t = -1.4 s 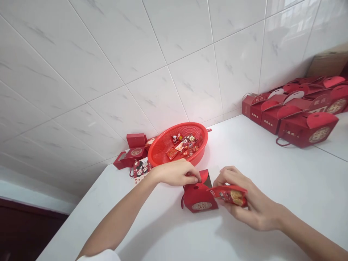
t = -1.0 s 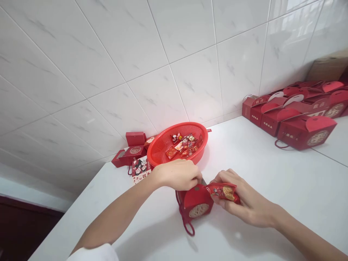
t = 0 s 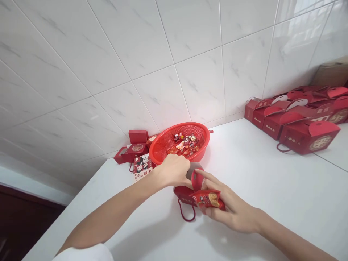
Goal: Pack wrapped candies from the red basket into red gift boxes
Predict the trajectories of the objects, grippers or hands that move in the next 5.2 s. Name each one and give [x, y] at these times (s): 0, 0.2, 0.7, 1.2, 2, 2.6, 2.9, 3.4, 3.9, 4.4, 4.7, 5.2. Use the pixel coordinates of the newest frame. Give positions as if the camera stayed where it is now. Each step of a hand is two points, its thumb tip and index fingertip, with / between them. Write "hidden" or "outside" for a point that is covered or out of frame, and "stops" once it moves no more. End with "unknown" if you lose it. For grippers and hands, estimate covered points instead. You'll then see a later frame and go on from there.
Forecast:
red gift box with cord handles: [190, 188] [191, 188] [191, 188] [187, 186] [192, 196] [189, 196] [187, 192] [189, 193] [183, 194] [184, 195] [186, 187] [188, 191]
red snack packet with biscuit picture: [208, 199] [210, 201] [209, 207] [195, 209] [208, 172] [195, 180] [187, 194] hidden hidden hidden hidden hidden
left hand: [198, 185]/[180, 180] [198, 185]/[183, 183] [180, 173]/[188, 179] [176, 173]/[180, 178] [185, 197]/[193, 180] [177, 199]/[192, 168] [179, 195]/[189, 159] [183, 186]/[193, 173] [175, 185]/[192, 182] [178, 172]/[184, 166] [190, 182]/[195, 181] [185, 184]/[184, 176]
right hand: [208, 211]/[202, 207] [208, 211]/[200, 204] [213, 217]/[205, 208] [202, 218]/[198, 212] [203, 176]/[204, 179] [195, 188]/[191, 181] [194, 186]/[193, 182] [200, 182]/[197, 178] [198, 195]/[198, 195] [196, 197]/[193, 196] [196, 189]/[197, 189] [192, 193]/[195, 168]

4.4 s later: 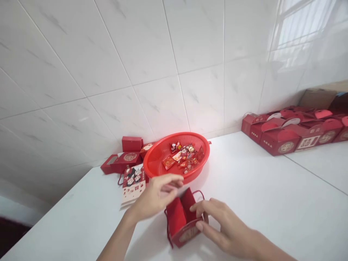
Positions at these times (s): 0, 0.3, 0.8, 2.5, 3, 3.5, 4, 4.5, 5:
red gift box with cord handles: [185, 220] [187, 210] [188, 213] hidden hidden hidden hidden hidden hidden
red gift box with cord handles: [127, 161] [127, 161] [127, 161] [127, 161] [127, 161] [127, 161] [125, 164] [116, 166] [198, 214]
left hand: [179, 190]/[184, 182] [194, 204]/[197, 202] [185, 206]/[183, 193] [195, 202]/[196, 193] [196, 215]/[200, 199] [121, 180]/[125, 178] [116, 171]/[116, 165] [89, 159]/[94, 161] [163, 232]/[172, 236]
right hand: [199, 223]/[195, 221] [198, 212]/[199, 212] [194, 216]/[196, 185] unknown

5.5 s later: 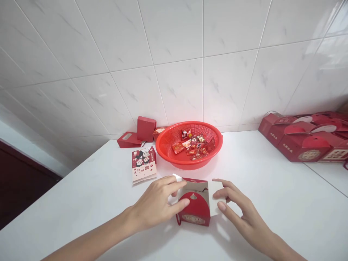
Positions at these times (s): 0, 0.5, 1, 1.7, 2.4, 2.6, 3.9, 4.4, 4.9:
red gift box with cord handles: [194, 203] [195, 203] [196, 204] [204, 198] stops
left hand: [188, 197]/[186, 194] [188, 215]/[186, 187] [194, 229]/[194, 174] [199, 149]/[201, 144] [192, 143]/[194, 141] [190, 142]/[192, 141] [198, 135]/[193, 138] [195, 146]/[194, 144] [196, 144]/[197, 141]
right hand: [219, 202]/[214, 203] [219, 206]/[212, 194] [219, 201]/[210, 185] [241, 176]/[231, 171] [227, 184]/[222, 180] [227, 183]/[222, 180] [224, 184]/[221, 182] stops

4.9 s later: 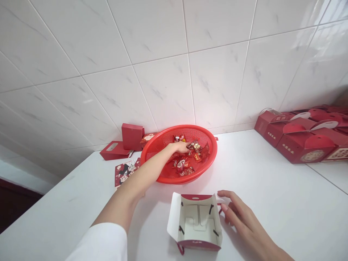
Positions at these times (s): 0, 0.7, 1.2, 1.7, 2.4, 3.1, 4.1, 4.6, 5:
handful of red wrapped candies: hidden hidden hidden hidden hidden [179, 157] [186, 160] [176, 204] [176, 202]
left hand: [190, 150]/[191, 147] [189, 154]/[189, 150] [167, 183]/[171, 171] [191, 160]/[200, 152] [186, 149]/[191, 148] [189, 157]/[188, 155] [211, 149]/[196, 152] [202, 179]/[188, 190] [195, 177]/[194, 186]
right hand: [222, 202]/[218, 196] [223, 203]/[217, 199] [222, 202]/[217, 200] [222, 204]/[216, 201] [221, 205]/[217, 209] [220, 206]/[218, 212] [234, 181]/[226, 176] [210, 192]/[212, 179] [208, 188]/[210, 178]

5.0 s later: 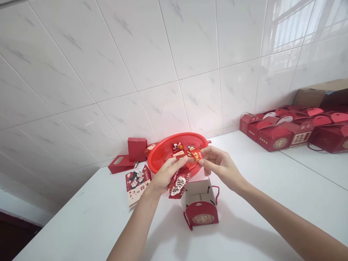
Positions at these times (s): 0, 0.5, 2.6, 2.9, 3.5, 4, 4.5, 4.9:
handful of red wrapped candies: [181, 174] [180, 179] hidden [182, 174] [184, 156] [187, 164] stops
right hand: [198, 159]/[201, 158] [194, 158]/[196, 157] [186, 180]/[193, 185] [184, 175]/[193, 184] [187, 163]/[186, 168] [191, 159]/[194, 164] [193, 156]/[201, 163] [194, 157]/[203, 163]

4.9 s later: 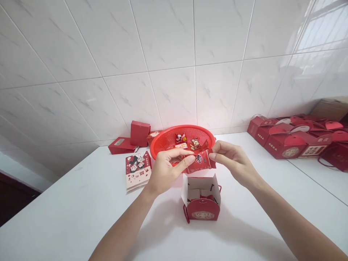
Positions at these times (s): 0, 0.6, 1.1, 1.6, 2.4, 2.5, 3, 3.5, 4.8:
red gift box with cord handles: [202, 200] [202, 200] [202, 200] [202, 200] [202, 200] [202, 200] [202, 200] [202, 200] [195, 193]
handful of red wrapped candies: [198, 160] [199, 162] [199, 163] [200, 165] [199, 168] [199, 168] [201, 165] [199, 192] hidden
left hand: [196, 157]/[197, 157] [195, 158]/[196, 157] [196, 158]/[197, 158] [197, 160]/[199, 159] [198, 162]/[200, 165] [198, 162]/[200, 165] [194, 163]/[195, 162] [188, 185]/[181, 195] [192, 186]/[190, 182]
right hand: [208, 153]/[217, 160] [205, 154]/[212, 161] [204, 154]/[207, 161] [204, 155]/[209, 163] [202, 159]/[209, 168] [202, 159]/[209, 168] [208, 159]/[213, 167] [207, 171]/[208, 179] [197, 187]/[209, 190]

